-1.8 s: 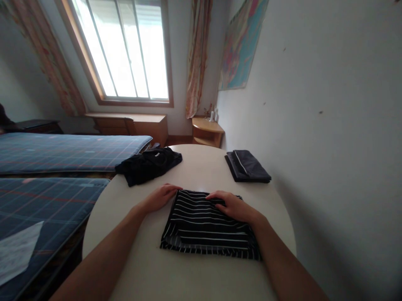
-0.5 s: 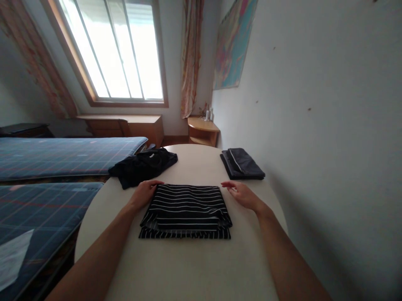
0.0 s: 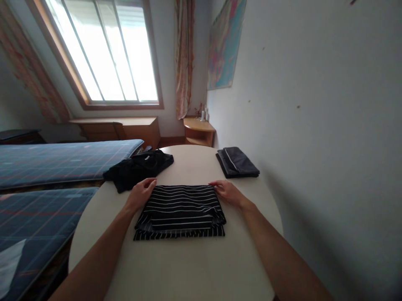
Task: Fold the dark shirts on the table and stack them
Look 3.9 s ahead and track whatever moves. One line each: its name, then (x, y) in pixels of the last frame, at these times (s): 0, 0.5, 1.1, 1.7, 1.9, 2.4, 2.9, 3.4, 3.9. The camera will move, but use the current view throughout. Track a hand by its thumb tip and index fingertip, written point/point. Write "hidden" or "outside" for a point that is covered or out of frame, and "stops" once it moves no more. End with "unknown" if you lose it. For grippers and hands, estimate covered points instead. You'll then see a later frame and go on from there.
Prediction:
black shirt with white stripes: (182, 211) (196, 211) (200, 220) (204, 238) (204, 241) (204, 240) (200, 222) (201, 218) (210, 198)
left hand: (156, 182)/(157, 181) (200, 217)/(196, 197) (192, 208)/(191, 192) (194, 230)/(205, 220) (196, 231)/(207, 223) (196, 231)/(207, 223) (194, 203)/(191, 189) (192, 201)/(191, 189) (188, 198)/(184, 187)
right hand: (215, 188)/(208, 187) (202, 193)/(201, 189) (205, 191)/(210, 195) (211, 183)/(208, 187) (209, 185)/(208, 193) (212, 180)/(214, 189) (211, 188)/(220, 201) (205, 191)/(208, 181) (214, 180)/(208, 171)

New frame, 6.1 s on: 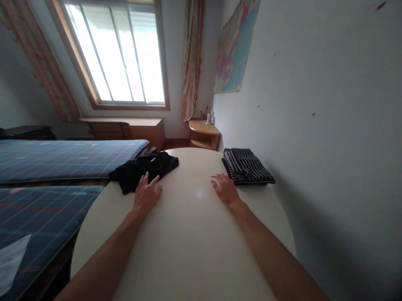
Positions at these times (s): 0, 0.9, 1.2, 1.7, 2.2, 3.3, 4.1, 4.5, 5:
black collared shirt: (147, 168) (147, 169) (153, 170) (172, 175) (176, 192) (191, 204) (198, 230) (187, 212) (194, 230)
left hand: (161, 186)/(159, 176) (140, 177)/(142, 167) (168, 189)/(178, 181) (186, 205)/(189, 188) (174, 191)/(178, 186) (183, 204)/(189, 184) (195, 226)/(197, 207) (179, 195)/(177, 182) (183, 234)/(191, 206)
right hand: (214, 179)/(212, 177) (209, 192)/(206, 188) (209, 192)/(206, 188) (209, 192)/(207, 177) (214, 197)/(215, 196) (199, 197)/(201, 187) (206, 197)/(213, 205) (205, 206)/(202, 181) (207, 209)/(210, 204)

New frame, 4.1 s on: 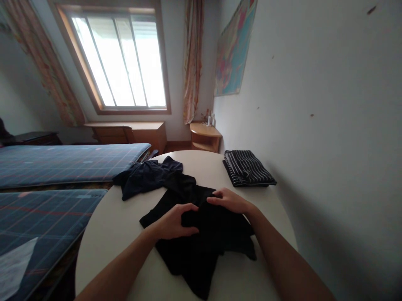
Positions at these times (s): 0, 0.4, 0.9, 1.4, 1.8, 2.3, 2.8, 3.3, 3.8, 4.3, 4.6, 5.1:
black collared shirt: (200, 232) (188, 214) (196, 232) (189, 237) (190, 239) (191, 236) (191, 235) (184, 219) (184, 224) (186, 222) (186, 222) (174, 204)
left hand: (196, 228)/(198, 209) (180, 197)/(178, 185) (184, 236)/(192, 208) (180, 191)/(182, 202) (186, 213)/(185, 190) (171, 186)/(171, 187) (171, 191)/(177, 183) (171, 169)/(173, 160) (162, 191)/(156, 183) (177, 205)/(175, 200) (170, 225)/(176, 218) (155, 180)/(154, 179)
right hand: (207, 199)/(215, 207) (206, 208)/(203, 183) (208, 212)/(211, 206) (212, 192)/(207, 191) (210, 193)/(208, 185) (214, 187)/(213, 179) (218, 189)/(220, 191) (221, 177)/(223, 170) (222, 195)/(228, 186) (230, 176)/(231, 166) (222, 194)/(218, 175) (237, 177)/(231, 174)

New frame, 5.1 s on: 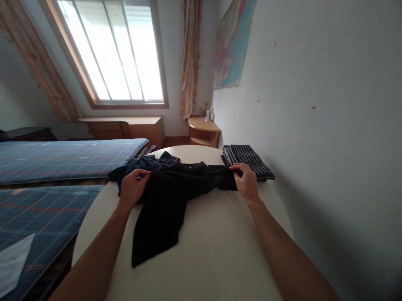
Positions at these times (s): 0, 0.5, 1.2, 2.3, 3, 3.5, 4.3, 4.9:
black collared shirt: (171, 199) (170, 196) (170, 192) (173, 192) (174, 191) (174, 191) (179, 189) (186, 190)
left hand: (151, 175)/(150, 175) (154, 176)/(152, 176) (150, 174)/(151, 173) (162, 181)/(159, 179) (150, 175)/(148, 173) (151, 176)/(146, 170) (147, 181)/(141, 171) (149, 177)/(144, 165)
right hand: (235, 171)/(230, 168) (210, 196)/(209, 190) (223, 174)/(221, 172) (223, 176)/(220, 175) (234, 169)/(236, 162) (226, 179)/(226, 170) (227, 175)/(228, 164) (229, 171)/(233, 157)

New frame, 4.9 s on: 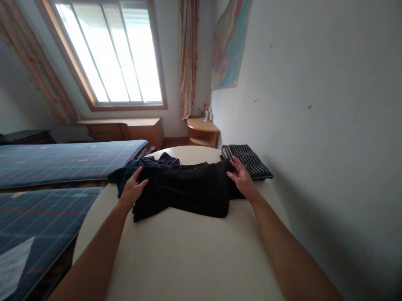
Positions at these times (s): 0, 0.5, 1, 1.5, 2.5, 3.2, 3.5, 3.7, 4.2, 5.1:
black collared shirt: (185, 191) (189, 191) (187, 199) (188, 204) (192, 228) (192, 226) (189, 217) (186, 208) (190, 206) (194, 198)
right hand: (228, 171)/(232, 157) (258, 163)/(258, 160) (212, 193)/(209, 183) (215, 210)/(213, 210) (202, 198)/(212, 205) (217, 184)/(216, 182) (209, 167)/(211, 161) (208, 150)/(210, 144) (197, 174)/(199, 168) (217, 189)/(220, 188)

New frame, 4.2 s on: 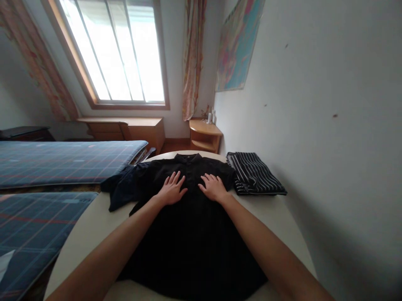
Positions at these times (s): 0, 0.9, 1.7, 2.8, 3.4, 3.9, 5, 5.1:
black collared shirt: (190, 222) (195, 215) (188, 195) (185, 189) (186, 188) (186, 193) stops
left hand: (185, 188)/(184, 176) (191, 210)/(190, 195) (182, 227)/(184, 218) (182, 227)/(183, 216) (170, 210)/(171, 209) (168, 209)/(170, 208) (179, 231)/(183, 227) (176, 225)/(180, 225)
right hand: (199, 185)/(201, 177) (222, 204)/(225, 203) (199, 233)/(197, 228) (211, 207)/(205, 205) (214, 217)/(207, 206) (219, 211)/(214, 210) (223, 225)/(215, 217) (226, 222)/(216, 215)

